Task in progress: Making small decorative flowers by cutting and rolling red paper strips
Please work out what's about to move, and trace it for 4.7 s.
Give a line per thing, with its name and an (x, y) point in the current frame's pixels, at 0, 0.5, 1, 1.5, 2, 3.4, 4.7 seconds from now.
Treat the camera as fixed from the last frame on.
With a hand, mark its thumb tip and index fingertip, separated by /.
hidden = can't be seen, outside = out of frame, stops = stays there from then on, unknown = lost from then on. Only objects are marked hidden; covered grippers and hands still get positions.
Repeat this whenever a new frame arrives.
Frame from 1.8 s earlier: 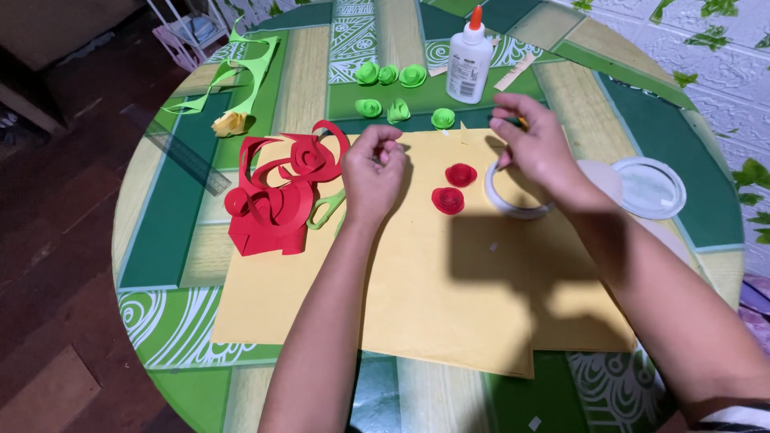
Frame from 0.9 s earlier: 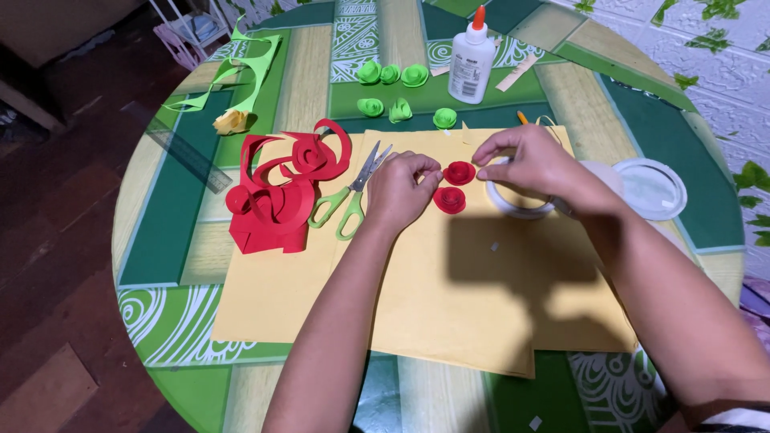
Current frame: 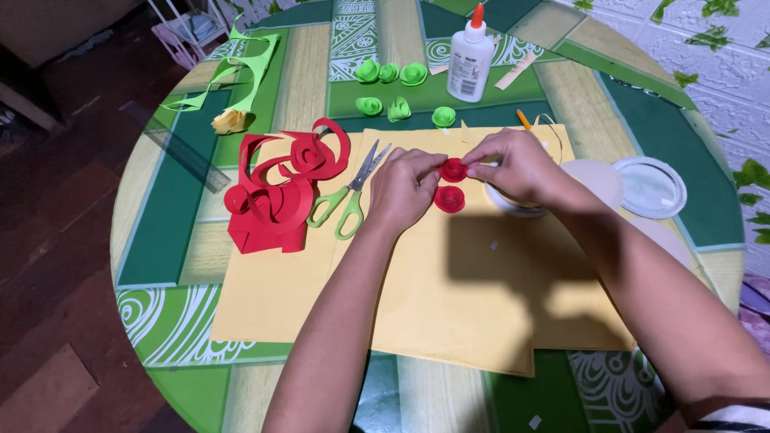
red rolled paper rose: (452, 170) (455, 172) (455, 171) (454, 171) (459, 168) (419, 101) (424, 99)
left hand: (434, 176)/(446, 161) (432, 180)/(449, 172) (433, 178)/(446, 165) (427, 172)/(435, 161) (425, 170)/(432, 160) (423, 176)/(432, 168) (417, 172)/(423, 166)
right hand: (468, 172)/(462, 165) (471, 173)/(465, 170) (479, 162)/(466, 156) (476, 170)/(465, 151) (475, 161)/(465, 131) (446, 80)/(436, 82) (464, 196)/(464, 193)

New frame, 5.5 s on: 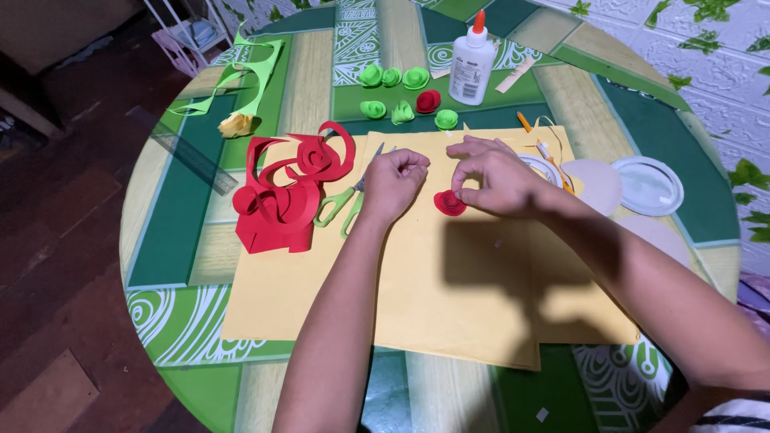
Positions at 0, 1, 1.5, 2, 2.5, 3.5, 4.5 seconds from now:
red rolled paper rose: (450, 202) (446, 184) (454, 201) (465, 206) (465, 210) (456, 159) (450, 144)
left hand: (422, 172)/(428, 166) (431, 187)/(425, 178) (441, 203)/(437, 196) (451, 220)/(450, 211) (445, 210)/(451, 196) (442, 155)/(442, 151) (432, 150)/(429, 157)
right hand: (460, 194)/(454, 192) (465, 193)/(460, 179) (465, 195)/(457, 187) (472, 182)/(466, 179) (473, 203)/(463, 194) (482, 158)/(478, 145) (502, 144)/(491, 138)

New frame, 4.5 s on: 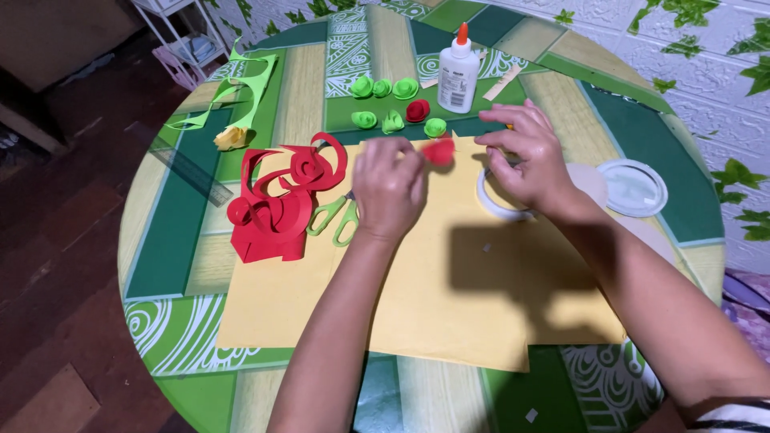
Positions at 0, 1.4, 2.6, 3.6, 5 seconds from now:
red rolled paper rose: (438, 152) (417, 180) (431, 179) (440, 192) (443, 185)
left hand: (420, 157)/(417, 164) (412, 196)/(403, 179) (402, 186)/(412, 175) (423, 191)/(422, 188) (426, 182)/(427, 180)
right hand: (489, 150)/(478, 144) (462, 194)/(449, 195) (467, 185)/(452, 166) (454, 200)/(443, 181) (455, 181)/(458, 177)

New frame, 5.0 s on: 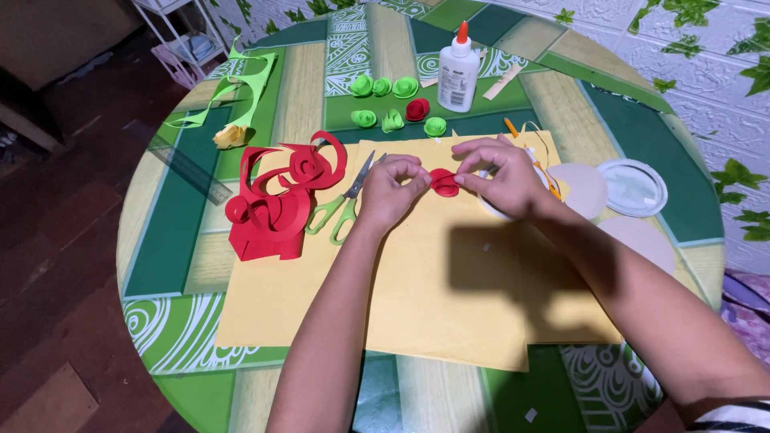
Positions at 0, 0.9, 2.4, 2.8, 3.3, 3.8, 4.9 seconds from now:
red rolled paper rose: (444, 183) (450, 173) (387, 94) (392, 103) stops
green rolled paper flower: (392, 121) (392, 121) (392, 121) (392, 121) (389, 120) (367, 88) (373, 100)
red paper sheet with cutouts: (268, 220) (268, 220) (268, 220) (268, 220) (268, 220) (268, 220) (253, 218)
left hand: (427, 180)/(428, 178) (433, 168)/(433, 169) (433, 185)/(428, 181) (433, 183)/(427, 180) (433, 184)/(427, 181) (429, 184)/(426, 183) (334, 167)/(320, 157)
right hand: (457, 178)/(460, 175) (466, 168)/(465, 159) (402, 82)/(398, 78) (413, 82)/(405, 79) (392, 123)/(378, 112) (368, 101)/(360, 80) (467, 180)/(459, 171)

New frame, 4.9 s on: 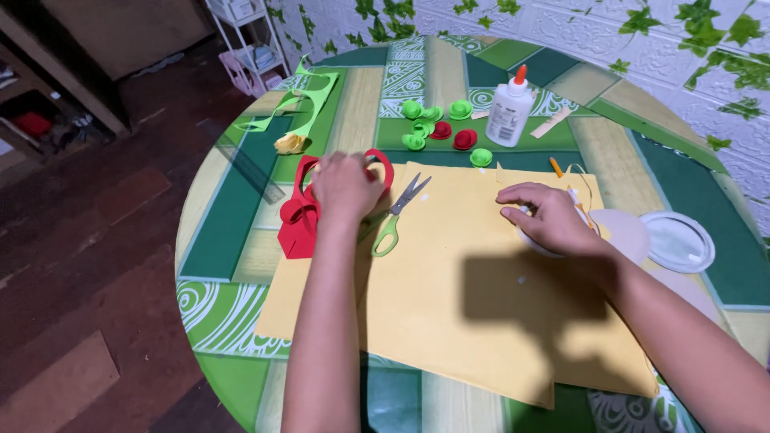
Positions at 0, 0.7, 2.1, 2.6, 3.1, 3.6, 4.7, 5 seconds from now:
red paper spiral strip: hidden (441, 126) (535, 125) (493, 169) (499, 160) (531, 146) (517, 162) (502, 154)
red paper sheet with cutouts: (300, 223) (333, 219) (438, 216) (443, 217) (442, 219) (376, 214) (345, 234) (345, 234)
left hand: (379, 184)/(366, 172) (453, 115)/(450, 109) (459, 176)/(447, 195) (472, 165)/(469, 184) (466, 161)/(464, 181) (368, 138)/(371, 159) (514, 141)/(515, 131) (506, 134)/(501, 125)
right hand: (506, 211)/(499, 201) (447, 181)/(461, 123) (560, 87)/(573, 55) (501, 189)/(498, 178) (513, 169)/(511, 162) (547, 128)/(560, 117) (525, 142)/(534, 127) (534, 95)/(514, 104)

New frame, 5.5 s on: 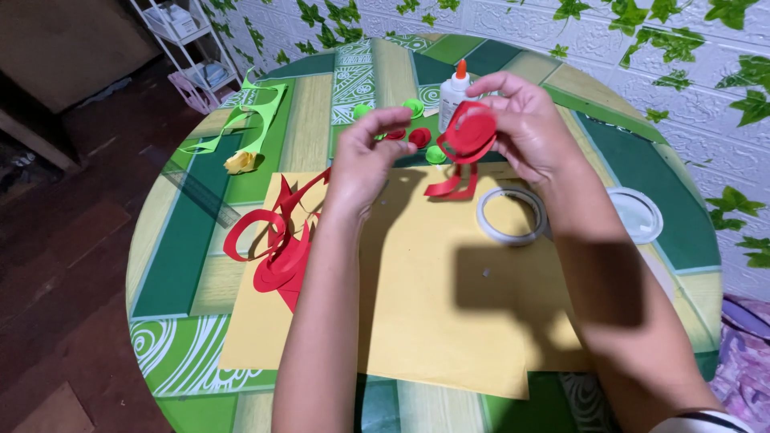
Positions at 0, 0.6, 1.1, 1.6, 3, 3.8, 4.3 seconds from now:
red paper spiral strip: (468, 135) (459, 127) (458, 132) (454, 136) (423, 147) (434, 132) (428, 127)
left hand: (410, 147)/(411, 115) (459, 171)/(452, 138) (471, 160)/(456, 131) (441, 145)/(431, 149) (428, 157)/(421, 153) (418, 142)/(416, 138) (418, 134)/(413, 137)
right hand: (470, 114)/(471, 93) (495, 128)/(467, 100) (463, 113)/(464, 124) (465, 130)/(467, 107) (438, 138)/(432, 120) (436, 124)/(426, 120) (438, 135)/(438, 102)

